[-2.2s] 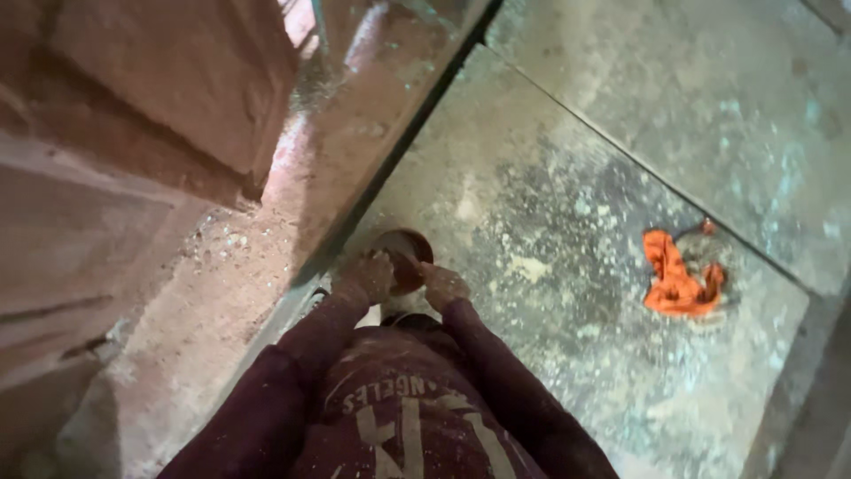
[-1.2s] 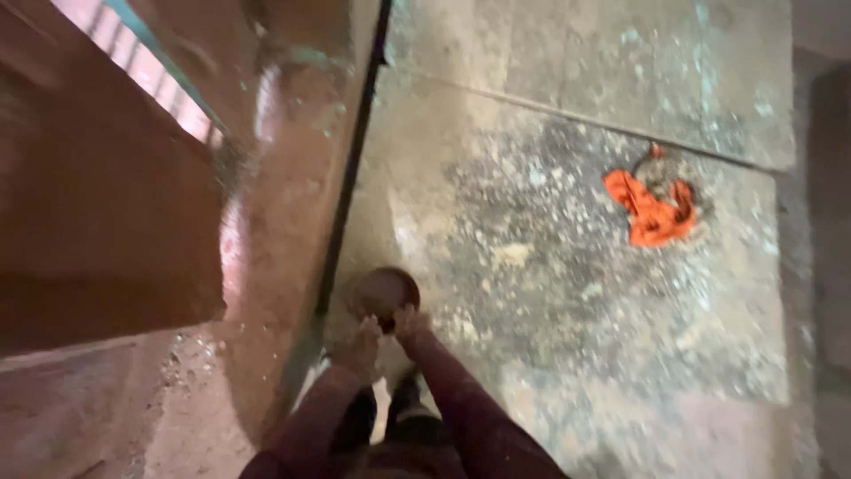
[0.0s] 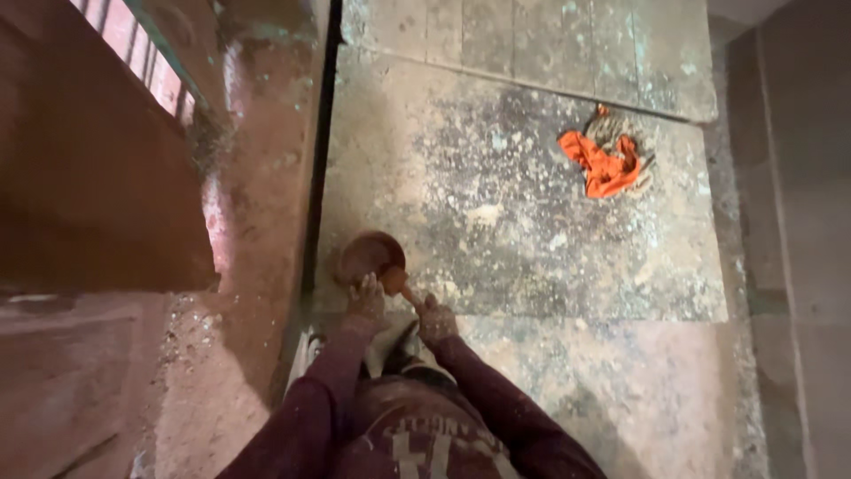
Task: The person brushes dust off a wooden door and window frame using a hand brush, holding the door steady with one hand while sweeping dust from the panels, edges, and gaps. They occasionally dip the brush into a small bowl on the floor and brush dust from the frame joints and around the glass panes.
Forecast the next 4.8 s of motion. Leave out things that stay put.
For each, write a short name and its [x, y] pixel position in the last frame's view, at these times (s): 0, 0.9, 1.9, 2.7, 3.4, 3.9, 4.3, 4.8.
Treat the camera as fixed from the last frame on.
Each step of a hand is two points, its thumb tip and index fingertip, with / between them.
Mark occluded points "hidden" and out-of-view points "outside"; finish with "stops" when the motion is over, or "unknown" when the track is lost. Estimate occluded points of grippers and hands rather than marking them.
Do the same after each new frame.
wooden-handled brush: [402, 287] [398, 286] [402, 247] [418, 193] [425, 193] [371, 164] [294, 65] outside
small round brown bowl: [372, 261] [374, 261] [378, 223] [397, 176] [388, 174] stops
brown wooden shutter panel: [93, 173] [93, 173] [93, 173] [93, 173] [93, 173] [93, 173] outside outside
left hand: [396, 323]/[383, 271] [370, 289]/[350, 255] [353, 221]/[342, 228] [395, 203]/[371, 195] [407, 206]/[392, 164] [230, 97]/[119, 12] unknown
right hand: [420, 311]/[401, 278] [414, 288]/[398, 281] [418, 254]/[412, 261] [431, 211]/[429, 201] [444, 198]/[439, 199] [377, 196]/[367, 189] [328, 135]/[321, 107] [103, 90]/outside

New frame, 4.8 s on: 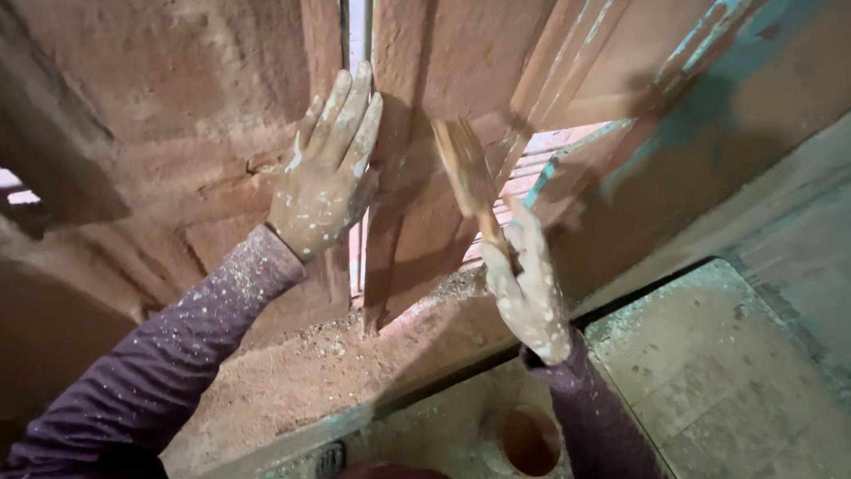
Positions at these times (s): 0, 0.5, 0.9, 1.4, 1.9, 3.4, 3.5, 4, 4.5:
wooden-handled brush: [476, 193] [435, 214] [476, 67] [531, 45] [503, 63] [436, 223] [459, 136] [442, 187] [426, 231]
brown wooden shutter panel: [436, 140] [445, 131] [445, 146] [454, 144] [459, 144] [462, 143] [455, 142] stops
left hand: [369, 169]/[378, 92] [343, 172]/[360, 101] [336, 147]/[352, 88] [364, 153]/[365, 105] [335, 143]/[369, 121] [329, 151]/[368, 120] [334, 150]/[371, 122] [332, 149]/[365, 114] [321, 152]/[358, 118]
right hand: [492, 247]/[513, 195] [465, 232]/[450, 199] [508, 163]/[497, 119] [522, 163]/[512, 124] [520, 193]/[507, 149] [481, 236]/[461, 198] [514, 196]/[495, 146] [482, 223]/[464, 189] [465, 247]/[442, 216]

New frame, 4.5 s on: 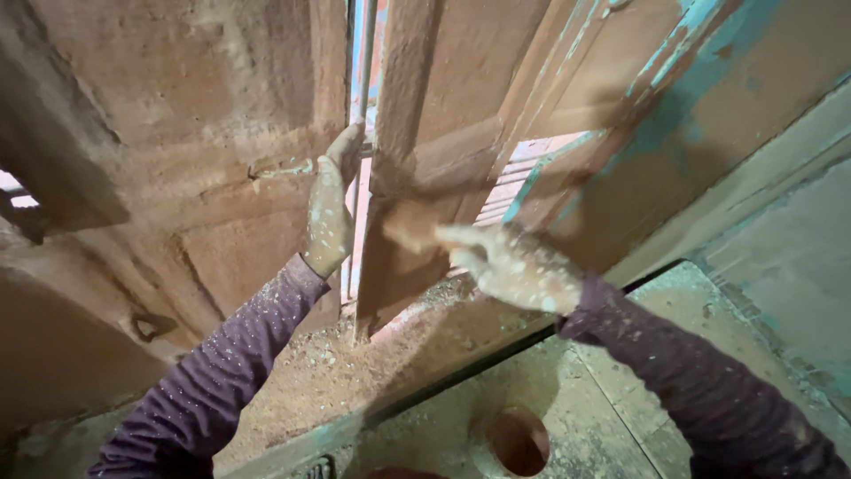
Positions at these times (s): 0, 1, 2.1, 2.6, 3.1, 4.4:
wooden-handled brush: [425, 232] [421, 191] [501, 84] [486, 83] [504, 76] [487, 43]
left hand: [322, 158]/[356, 126] [326, 174]/[362, 147] [336, 173]/[368, 150] [342, 157]/[369, 132] [348, 167]/[367, 147] [380, 185]/[355, 148]
right hand: [463, 246]/[440, 217] [460, 228]/[441, 192] [508, 179]/[506, 143] [509, 172]/[513, 135] [510, 165]/[511, 131] [502, 130]/[505, 91]

